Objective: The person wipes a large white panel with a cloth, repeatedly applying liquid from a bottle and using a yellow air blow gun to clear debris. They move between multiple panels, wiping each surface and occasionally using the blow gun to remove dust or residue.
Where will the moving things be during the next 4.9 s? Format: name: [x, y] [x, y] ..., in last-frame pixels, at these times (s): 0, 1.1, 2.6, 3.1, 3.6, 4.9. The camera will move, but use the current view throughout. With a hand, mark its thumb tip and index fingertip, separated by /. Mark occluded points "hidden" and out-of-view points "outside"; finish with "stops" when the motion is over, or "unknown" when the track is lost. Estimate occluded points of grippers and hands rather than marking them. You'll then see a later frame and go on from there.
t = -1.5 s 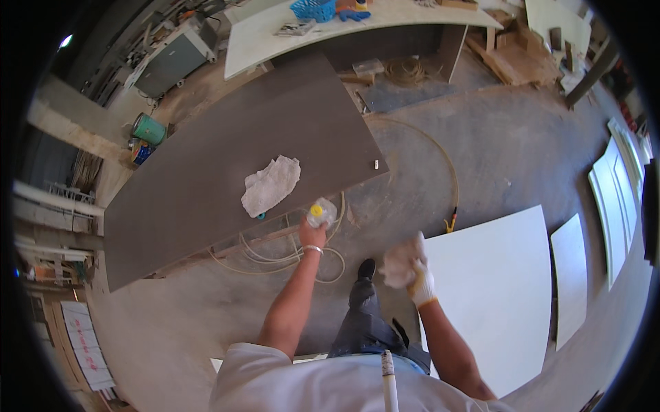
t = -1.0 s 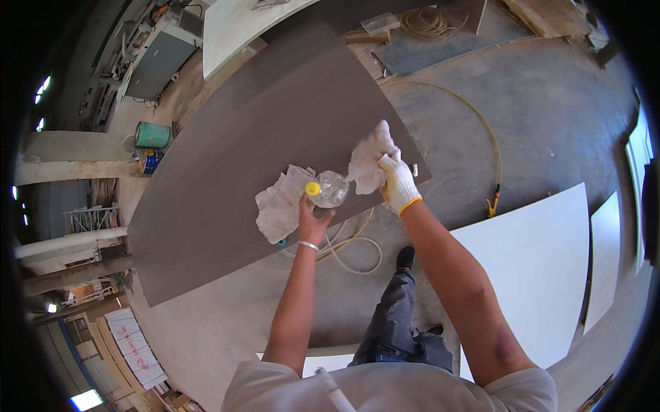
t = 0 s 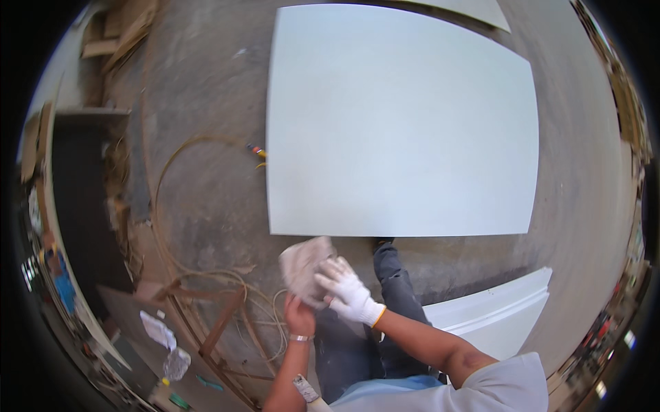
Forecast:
dirty beige cloth: [307, 268] [427, 182] [384, 129] [476, 148] [489, 139] [498, 186]
yellow air blow gun with hose: [260, 156] [256, 149] [306, 183] [344, 162] [351, 143] [350, 147]
left hand: [297, 297]/[297, 278] [246, 163]/[249, 154] [302, 191]/[294, 191] [337, 165]/[329, 166] [343, 147]/[337, 143] [340, 151]/[340, 147]
right hand: [329, 298]/[318, 278] [421, 196]/[426, 178] [377, 141]/[377, 126] [462, 135]/[472, 130] [475, 125]/[485, 120] [488, 173]/[498, 171]

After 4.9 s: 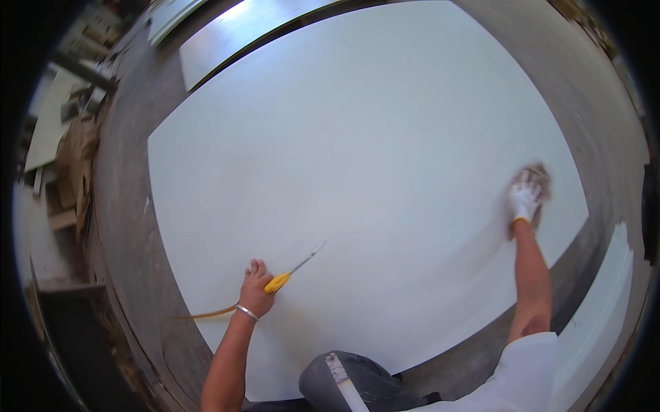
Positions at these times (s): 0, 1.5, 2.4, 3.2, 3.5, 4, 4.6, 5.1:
dirty beige cloth: [531, 193] [413, 61] [405, 50] [443, 45] [293, 49] [197, 244] [262, 136] [297, 251]
yellow air blow gun with hose: [276, 283] [307, 274] [295, 267] [291, 283] [300, 271] [296, 251] [230, 375] [238, 387]
left hand: [276, 287]/[273, 281] [291, 280]/[287, 275] [280, 275]/[278, 273] [276, 287]/[273, 284] [283, 276]/[278, 275] [282, 263]/[283, 258] [230, 383]/[226, 382] [234, 394]/[231, 392]
right hand: [506, 181]/[517, 168] [383, 60]/[395, 48] [392, 54]/[397, 43] [426, 51]/[431, 40] [285, 66]/[281, 52] [215, 248]/[197, 250] [245, 151]/[247, 128] [303, 259]/[285, 252]

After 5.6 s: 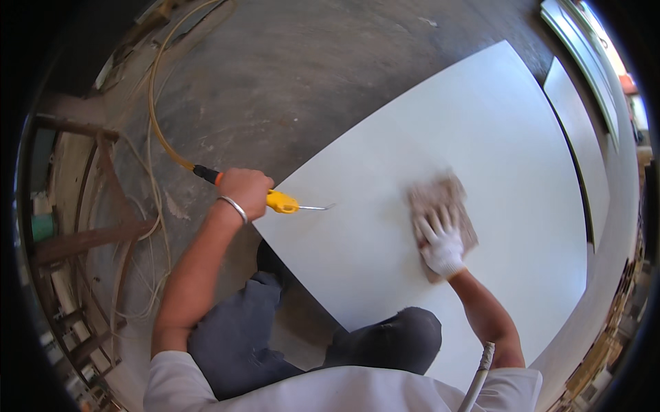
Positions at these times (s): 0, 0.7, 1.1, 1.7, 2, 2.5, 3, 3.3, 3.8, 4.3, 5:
dirty beige cloth: [440, 216] [351, 249] [483, 308] [404, 274] [434, 375] [426, 248] [456, 383] [403, 374] [420, 408] [380, 323] [380, 310]
yellow air blow gun with hose: [280, 202] [245, 230] [286, 200] [287, 216] [318, 237] [326, 228] [326, 241] [316, 254] [314, 259] [339, 260] [314, 258]
left hand: [253, 200]/[255, 196] [228, 219]/[233, 214] [270, 199]/[272, 194] [274, 215]/[271, 208] [306, 233]/[304, 227] [318, 230]/[320, 222] [323, 244]/[322, 238] [312, 256]/[311, 249] [308, 259]/[307, 251] [330, 262]/[327, 253] [302, 257]/[301, 247]
right hand: [430, 238]/[428, 211] [341, 285]/[335, 261] [484, 283]/[499, 284] [381, 285]/[399, 267] [449, 357]/[451, 367] [400, 254]/[420, 237] [459, 367]/[469, 372] [393, 357]/[412, 358] [428, 392]/[434, 399] [360, 321]/[388, 318] [352, 305]/[375, 296]

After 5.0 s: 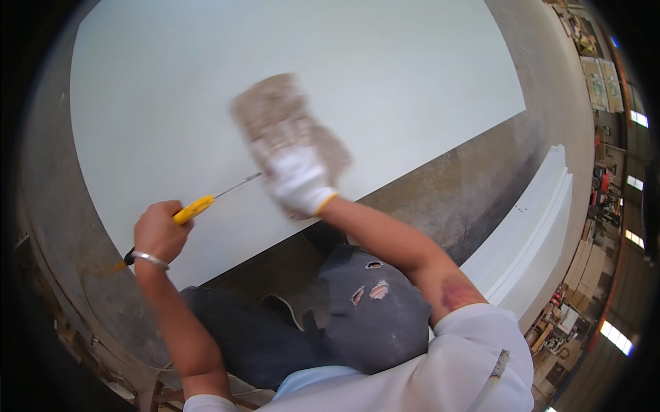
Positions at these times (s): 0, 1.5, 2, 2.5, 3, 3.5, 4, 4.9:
dirty beige cloth: [287, 137] [185, 206] [272, 169] [142, 166] [163, 148] [131, 141] [146, 278] outside
yellow air blow gun with hose: [193, 210] [146, 282] [148, 288] [156, 303] [144, 270] [148, 262] [188, 282] [174, 290]
left hand: [188, 223]/[178, 222] [150, 293]/[143, 297] [154, 304]/[148, 307] [164, 316]/[157, 318] [154, 287]/[146, 281] [159, 276]/[151, 273] [177, 278]/[177, 275] outside
right hand: [272, 171]/[263, 142] [194, 232]/[170, 224] [294, 183]/[271, 175] [154, 168]/[139, 170] [151, 122]/[145, 120] [130, 100]/[121, 116] [137, 252]/[135, 258] [71, 241]/[74, 250]

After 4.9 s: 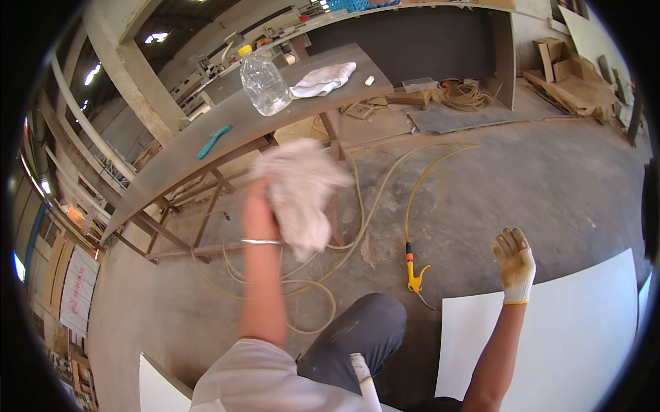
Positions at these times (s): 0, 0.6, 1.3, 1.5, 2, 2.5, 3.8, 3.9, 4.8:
dirty beige cloth: [300, 194] [226, 130] hidden hidden hidden hidden hidden hidden hidden
small white chalk-like stick: [369, 80] [369, 80] [555, 321] outside hidden hidden hidden hidden hidden
left hand: [263, 175]/[268, 168] [289, 90]/[288, 89] [548, 312]/[551, 310] outside outside unknown
right hand: [525, 243]/[513, 228] [525, 258]/[518, 251] [553, 378]/[551, 361] outside unknown

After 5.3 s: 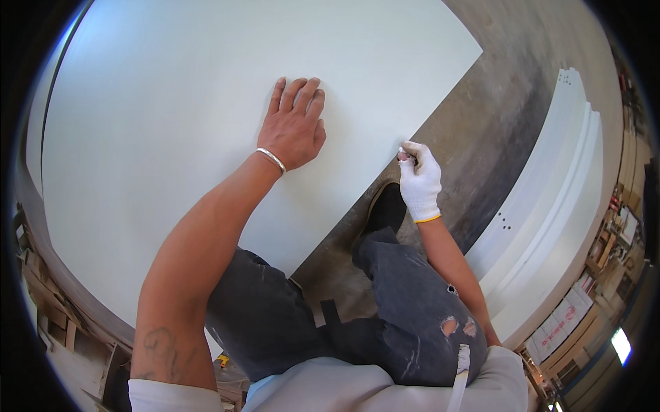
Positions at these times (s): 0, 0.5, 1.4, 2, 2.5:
small white chalk-like stick: [401, 152] [414, 157] [406, 152] [410, 150] [405, 148]

